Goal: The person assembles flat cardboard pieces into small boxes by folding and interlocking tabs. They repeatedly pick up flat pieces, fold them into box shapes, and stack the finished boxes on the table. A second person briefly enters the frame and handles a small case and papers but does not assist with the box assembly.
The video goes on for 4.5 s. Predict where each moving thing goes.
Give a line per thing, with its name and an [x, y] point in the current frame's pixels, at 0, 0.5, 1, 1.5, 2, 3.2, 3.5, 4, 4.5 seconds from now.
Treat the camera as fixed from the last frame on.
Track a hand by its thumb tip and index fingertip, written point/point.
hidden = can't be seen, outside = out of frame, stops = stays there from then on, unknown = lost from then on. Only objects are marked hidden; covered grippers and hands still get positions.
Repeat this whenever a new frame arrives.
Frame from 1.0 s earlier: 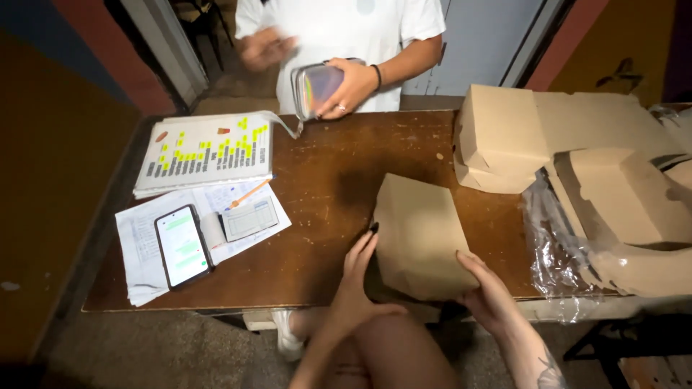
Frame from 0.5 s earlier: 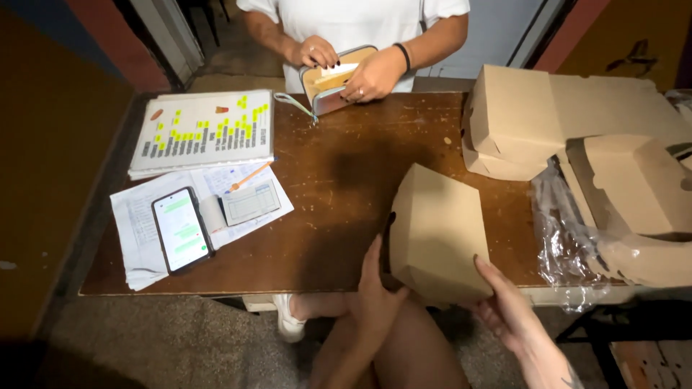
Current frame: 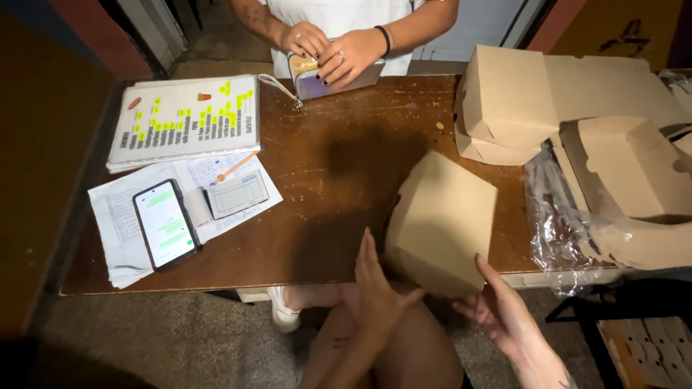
closed brown cardboard box: [443, 225] [443, 224] [443, 216] [434, 222] [455, 218] [428, 217] [519, 134] [524, 67] [525, 67]
left hand: [430, 285]/[368, 236] [403, 277]/[394, 246] [418, 278]/[407, 252] [424, 283]/[420, 266] [450, 287]/[449, 247] [414, 270]/[375, 237] [454, 259]/[412, 200] [436, 251]/[426, 220] [434, 256]/[431, 230]
right hand: [479, 262]/[464, 258] [483, 268]/[463, 259] [489, 260]/[461, 252] [480, 278]/[487, 245] [472, 279]/[498, 246] [427, 288]/[447, 247] [549, 209]/[556, 190] [555, 136]/[541, 80] outside

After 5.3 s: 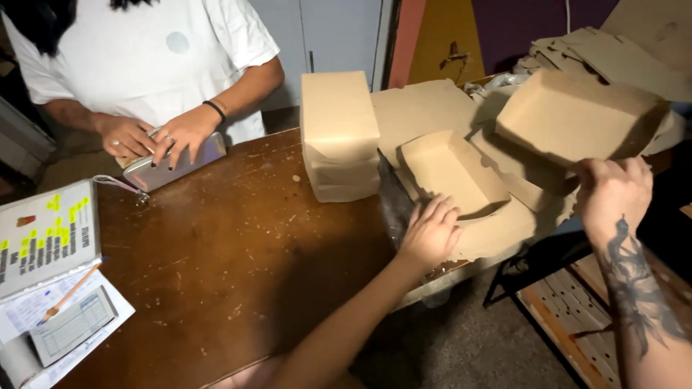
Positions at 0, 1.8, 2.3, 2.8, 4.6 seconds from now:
partly folded cardboard box: [452, 178] hidden hidden [423, 240] [428, 210]
flat cardboard box blank: hidden [484, 188] [494, 182] [583, 147] [647, 29]
right hand: [583, 167]/[578, 163] [448, 199]/[454, 189] [423, 223]/[428, 201] [590, 165]/[578, 158] outside

